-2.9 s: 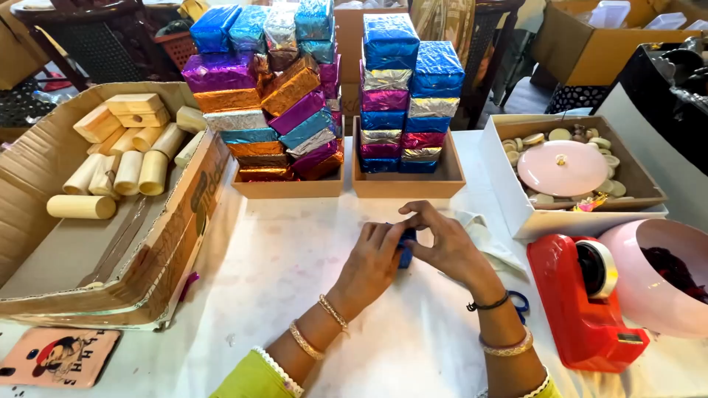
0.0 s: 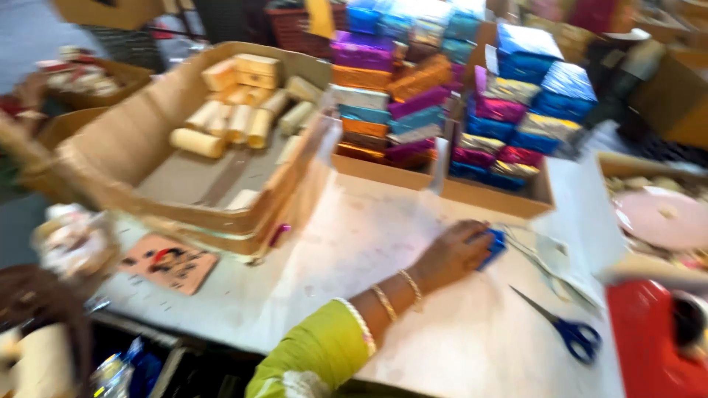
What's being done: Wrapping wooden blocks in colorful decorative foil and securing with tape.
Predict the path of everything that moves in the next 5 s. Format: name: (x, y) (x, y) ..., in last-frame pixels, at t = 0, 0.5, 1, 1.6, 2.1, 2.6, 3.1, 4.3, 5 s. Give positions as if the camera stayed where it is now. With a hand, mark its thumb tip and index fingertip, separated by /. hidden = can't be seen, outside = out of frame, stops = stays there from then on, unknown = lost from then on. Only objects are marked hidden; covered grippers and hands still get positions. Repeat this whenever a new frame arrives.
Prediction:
blue foil-wrapped block: (493, 245) (501, 251) (497, 251) (490, 253) (488, 252) (488, 253) (490, 251) (510, 247) (476, 198)
piece of clear tape: hidden outside outside (492, 240) (486, 242) hidden hidden hidden hidden
left hand: (484, 256)/(489, 240) (483, 258)/(488, 239) (482, 258)/(484, 243) (481, 260)/(485, 243) (482, 259)/(483, 242) (480, 260)/(485, 234) (480, 259)/(482, 242) (477, 268)/(491, 232) (455, 199)/(441, 178)

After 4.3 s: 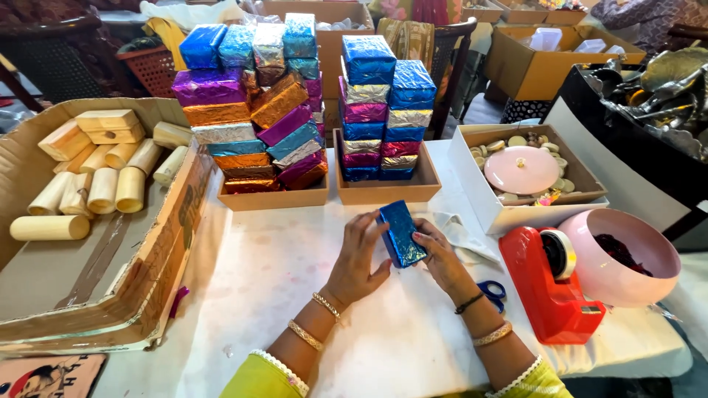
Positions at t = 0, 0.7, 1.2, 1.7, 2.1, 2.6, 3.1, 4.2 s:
blue foil-wrapped block: (402, 233) (359, 199) (276, 72) (285, 75) (285, 74) (280, 77) stops
left hand: (387, 260)/(386, 223) (351, 201)/(334, 184) (265, 76)/(243, 84) (280, 90)/(257, 99) (274, 106)/(250, 108) (334, 228)/(318, 207) (327, 273)/(301, 246) (100, 170)/(92, 173)
right hand: (418, 235)/(407, 225) (412, 231)/(391, 238) (403, 239)/(385, 250) (400, 245)/(383, 255) (399, 248)/(384, 257) (400, 256)/(392, 256) (400, 251)/(401, 249) (397, 260)/(408, 258)

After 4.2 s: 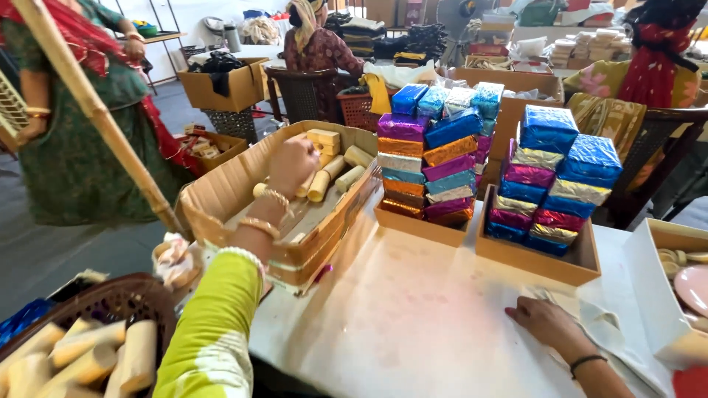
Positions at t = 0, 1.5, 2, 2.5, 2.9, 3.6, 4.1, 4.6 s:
large cardboard box of wooden blocks: (285, 199) (285, 199) (291, 198) (291, 201) (279, 198) (273, 174) (271, 162) (273, 171)
left hand: (319, 153)/(313, 154) (349, 160)/(335, 170) (217, 177)/(203, 162) (213, 171)/(214, 173) (211, 171)/(214, 172) (192, 176)/(189, 174) (186, 177)/(183, 176) (197, 171)/(195, 169)
right hand: (508, 311)/(522, 316) (511, 307)/(522, 314) (478, 287)/(484, 287) (355, 195)/(361, 195) (351, 188)/(358, 182) (349, 184)/(356, 154) (345, 179)/(356, 145) (351, 174)/(360, 151)

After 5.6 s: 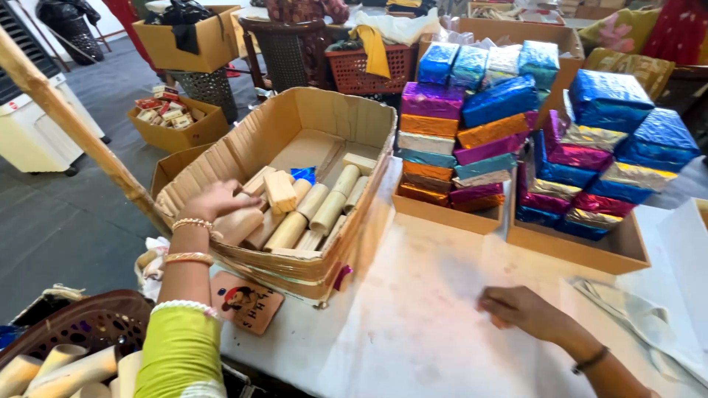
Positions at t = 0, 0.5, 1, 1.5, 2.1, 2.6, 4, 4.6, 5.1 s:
wooden block with two round holes: (238, 224) (262, 174) (530, 290) (526, 290) (503, 254) (525, 282) (542, 312) (536, 314) (536, 314)
flat wooden block lid: hidden (285, 175) (597, 301) (569, 293) (527, 331) stops
small white cloth: (642, 323) (642, 323) (642, 323) (642, 323) (641, 319) (550, 272) (596, 322) (609, 323) (609, 323)
left hand: (255, 197)/(239, 189) (287, 167)/(270, 152) (548, 282)/(541, 263) (517, 273)/(512, 255) (491, 237)/(506, 239) (510, 258)/(533, 272) (536, 305)/(541, 293) outside/(602, 396) outside/(590, 397)
right hand: (483, 303)/(483, 312) (528, 320)/(530, 333) (546, 297)/(533, 277) (537, 307)/(548, 271) (564, 328)/(564, 288) (529, 304)/(536, 278) (592, 294)/(606, 287) (689, 232)/outside outside

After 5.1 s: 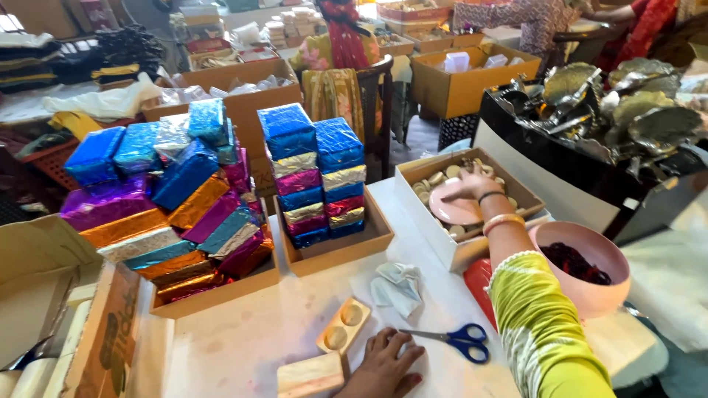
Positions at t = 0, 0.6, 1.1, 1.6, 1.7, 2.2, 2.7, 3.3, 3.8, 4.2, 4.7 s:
round pink lid with gold knob: (456, 203) (509, 189) (576, 254) (572, 250) (572, 251) (573, 252) (582, 252) stops
right hand: (445, 195)/(459, 170) (505, 184)/(518, 162) (572, 247)/(584, 226) (566, 237)/(573, 223) (567, 238)/(573, 225) (567, 235)/(575, 225) (620, 237)/(593, 238) (491, 186)/(493, 178) (484, 203)/(490, 179) (493, 215)/(488, 194) (498, 195)/(492, 190)

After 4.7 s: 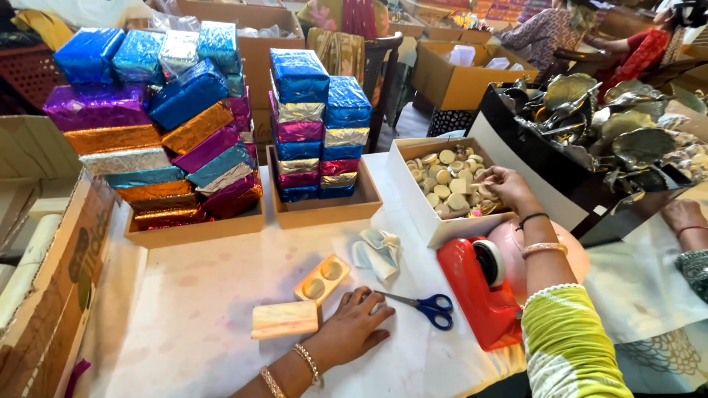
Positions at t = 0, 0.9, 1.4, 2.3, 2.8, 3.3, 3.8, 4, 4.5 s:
small round wooden disc: hidden (454, 200) (366, 234) (349, 260) (332, 270) (332, 270) (332, 270) (332, 270) hidden
small round wooden disc: hidden hidden hidden hidden hidden hidden (436, 168) (411, 173) (327, 274)
left hand: (386, 337)/(391, 313) (386, 338)/(391, 315) (387, 334)/(390, 312) (376, 311)/(376, 297) (362, 308)/(364, 283) (367, 322)/(372, 308) (367, 323)/(372, 311) (370, 324)/(374, 313) (373, 324)/(378, 313)
right hand: (481, 185)/(477, 180) (455, 207)/(458, 194) (372, 241)/(369, 227) (344, 269)/(338, 260) (424, 167)/(425, 164) (441, 187)/(439, 181) (433, 170)/(437, 163) (411, 172)/(414, 164) (326, 266)/(325, 261)

